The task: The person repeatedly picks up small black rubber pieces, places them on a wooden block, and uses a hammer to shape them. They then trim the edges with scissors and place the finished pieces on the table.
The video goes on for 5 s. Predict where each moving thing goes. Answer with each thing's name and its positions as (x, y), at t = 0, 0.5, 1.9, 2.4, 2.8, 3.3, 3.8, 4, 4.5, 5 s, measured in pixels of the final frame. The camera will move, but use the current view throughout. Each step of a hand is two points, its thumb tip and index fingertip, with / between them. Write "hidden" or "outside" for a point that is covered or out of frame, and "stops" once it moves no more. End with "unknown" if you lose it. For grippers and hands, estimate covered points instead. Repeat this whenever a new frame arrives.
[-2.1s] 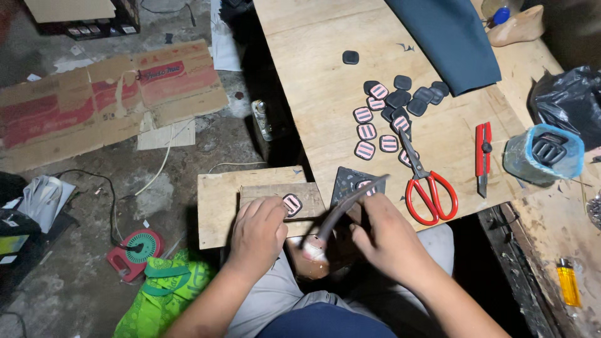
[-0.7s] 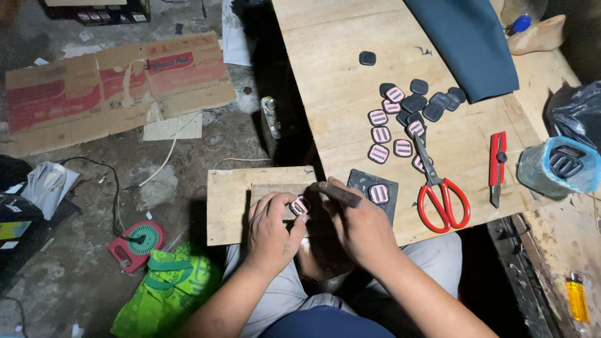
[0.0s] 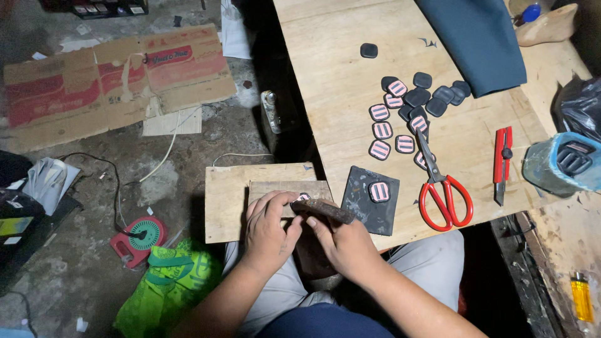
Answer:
hammer with wooden handle: (325, 213) (350, 205) (365, 255) (362, 276) (364, 260) (365, 259) (364, 260) (355, 277) (361, 274) (357, 271)
black rubber piece with pink stripes: (302, 199) (304, 203) (327, 231) (323, 223) (328, 234) (317, 231) (322, 239) (319, 239) (318, 232) (325, 235)
left hand: (298, 219)/(292, 197) (300, 216)/(295, 198) (317, 233)/(328, 220) (311, 225)/(320, 211) (321, 237)/(331, 227) (315, 232)/(320, 218) (317, 241)/(324, 229) (320, 244)/(327, 235) (309, 231)/(319, 219) (316, 237)/(320, 230)
right hand: (311, 222)/(309, 211) (344, 213)/(339, 204) (343, 261)/(344, 232) (346, 267)/(339, 234) (338, 263)/(340, 238) (341, 259)/(347, 238) (339, 264)/(341, 240) (338, 272)/(334, 245) (339, 270)/(342, 247) (333, 268)/(337, 243)

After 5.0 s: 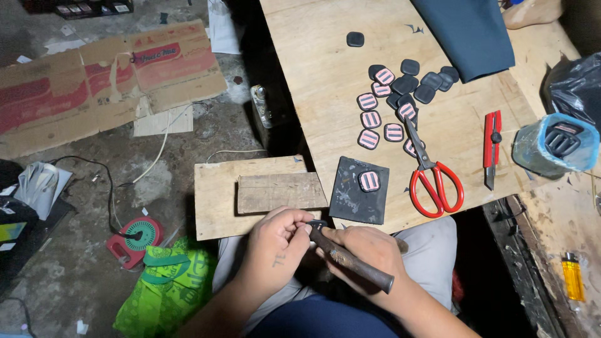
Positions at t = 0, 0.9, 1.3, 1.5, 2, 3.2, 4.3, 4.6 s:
hammer with wooden handle: (347, 260) (349, 212) (311, 187) (299, 194) (315, 192) (301, 194) (302, 193) (341, 194)
black rubber piece with pink stripes: (316, 226) (292, 202) (289, 194) (288, 197) (290, 196) stops
left hand: (307, 229)/(311, 222) (283, 208)/(284, 198) (288, 215)/(282, 198) (289, 210)/(280, 190) (290, 210)/(281, 190) (288, 212)/(289, 203) (290, 215)/(291, 205) (285, 207)/(286, 198)
right hand: (324, 258)/(327, 233) (351, 227)/(358, 203) (324, 212)/(321, 192) (320, 213)/(305, 188) (332, 217)/(321, 191) (320, 221)/(307, 189) (315, 212)/(307, 183) (355, 215)/(348, 182)

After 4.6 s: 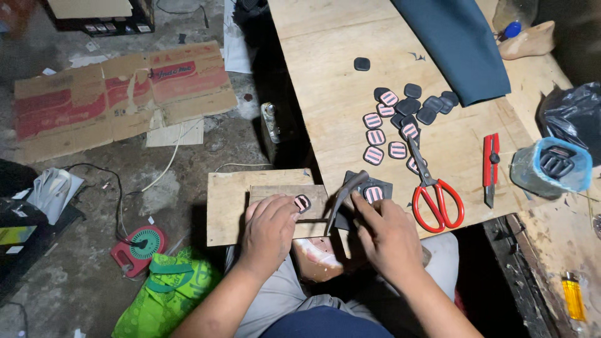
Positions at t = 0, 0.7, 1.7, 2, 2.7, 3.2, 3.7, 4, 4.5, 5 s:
hammer with wooden handle: (349, 202) (398, 214) (398, 214) (398, 214) (398, 214) (385, 215) (451, 138) (447, 133) (461, 145) (461, 145)
red-handled scissors: (430, 186) (430, 186) (422, 179) (438, 182) (465, 188) stops
black rubber piece with pink stripes: (301, 203) (344, 233) hidden hidden (379, 222) (410, 155) (434, 104) stops
black rubber piece with pink stripes: (373, 194) (373, 194) (373, 194) (373, 194) hidden hidden (362, 193) (362, 197) (360, 192) (383, 158)
left hand: (293, 216)/(294, 207) (328, 227)/(333, 231) (300, 195)/(294, 193) (301, 195)/(295, 193) (310, 199)/(308, 194) (329, 218)/(331, 209) (363, 197)/(363, 179) (363, 209)/(366, 186) (365, 205)/(360, 181) (388, 174)/(381, 142)
right hand: (360, 227)/(354, 194) (351, 238)/(351, 224) (411, 180)/(422, 169) (430, 175)/(442, 168) (387, 228)/(395, 225) (370, 238)/(383, 211) (435, 161)/(454, 149) (437, 153)/(453, 142) (373, 94)/(375, 78) (414, 129)/(419, 118)

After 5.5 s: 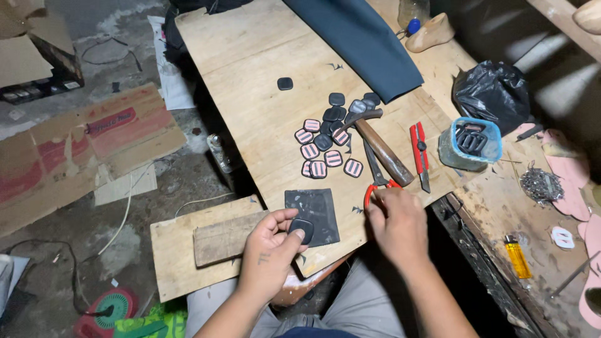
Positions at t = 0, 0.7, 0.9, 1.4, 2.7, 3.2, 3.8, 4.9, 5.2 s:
hammer with wooden handle: (377, 144) (377, 144) (377, 144) (377, 144) (325, 281) (324, 286) (326, 291) (323, 296) (322, 301)
black rubber piece with pink stripes: (300, 231) (312, 252) (314, 254) (305, 257) (291, 240) (297, 251) (299, 267) (291, 254) (298, 258)
left hand: (300, 233)/(300, 214) (308, 260)/(311, 244) (310, 262)/(313, 247) (296, 257)/(298, 245) (283, 247)/(285, 241) (289, 259)/(293, 252) (290, 267)/(292, 261) (282, 258)/(284, 247) (289, 268)/(292, 259)
right hand: (369, 209)/(376, 196) (323, 253)/(318, 240) (320, 259)/(316, 247) (315, 269)/(310, 256) (316, 281)/(315, 266) (306, 285)/(321, 280) (304, 292)/(325, 290) (302, 291)/(316, 283) (300, 294)/(322, 291)

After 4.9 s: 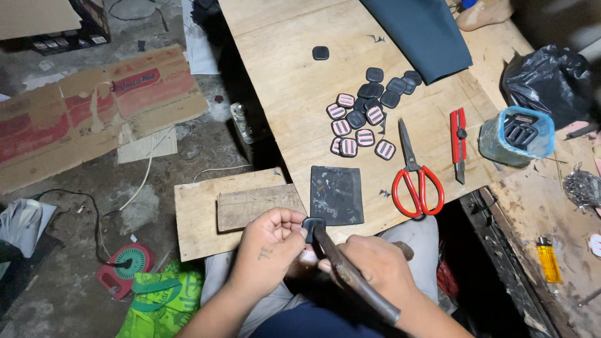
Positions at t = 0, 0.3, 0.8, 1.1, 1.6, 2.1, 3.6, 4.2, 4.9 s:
hammer with wooden handle: (351, 274) (348, 279) (348, 272) (351, 246) (321, 215) (295, 208) (278, 211) (303, 202) (335, 273)
black rubber piece with pink stripes: (313, 229) (320, 234) (317, 240) (314, 233) (266, 210) (265, 208) (262, 207) (266, 209) (283, 218)
left hand: (304, 232)/(307, 222) (310, 243)/(314, 234) (307, 243)/(310, 238) (301, 235)/(306, 225) (255, 220)/(257, 212) (265, 223)/(264, 210) (265, 223)/(252, 202) (268, 227)/(264, 209) (280, 223)/(284, 207)
right hand: (324, 266)/(339, 261) (321, 269)/(344, 269) (318, 269)/(334, 269) (327, 248)/(336, 233) (324, 237)/(329, 198) (305, 231)/(302, 214) (280, 231)/(275, 212) (318, 222)/(313, 198) (319, 266)/(323, 252)

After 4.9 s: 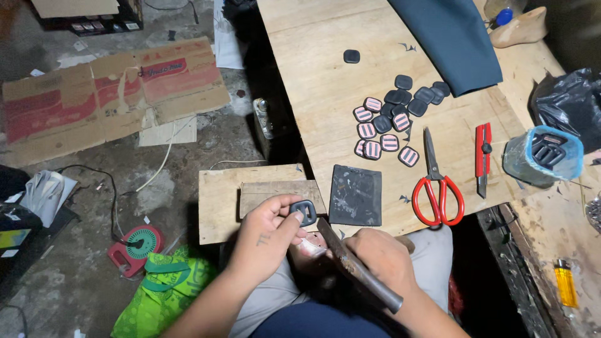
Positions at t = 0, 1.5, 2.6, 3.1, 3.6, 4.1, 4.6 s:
hammer with wooden handle: (357, 268) (351, 270) (342, 219) (314, 216) (310, 218) (309, 201) (347, 218)
black rubber piece with pink stripes: (302, 212) (315, 221) (296, 211) (292, 208) (295, 207) (289, 213) (288, 211)
left hand: (299, 216)/(304, 202) (306, 225)/(311, 211) (286, 227)/(290, 217) (289, 225)/(291, 218) (290, 227)/(290, 223) (293, 228)/(294, 221) (280, 211)/(282, 204)
right hand: (337, 261)/(342, 248) (335, 267)/(339, 251) (340, 239)/(340, 200) (316, 231)/(309, 194) (310, 237)/(302, 198) (308, 220)/(304, 193) (358, 234)/(358, 201)

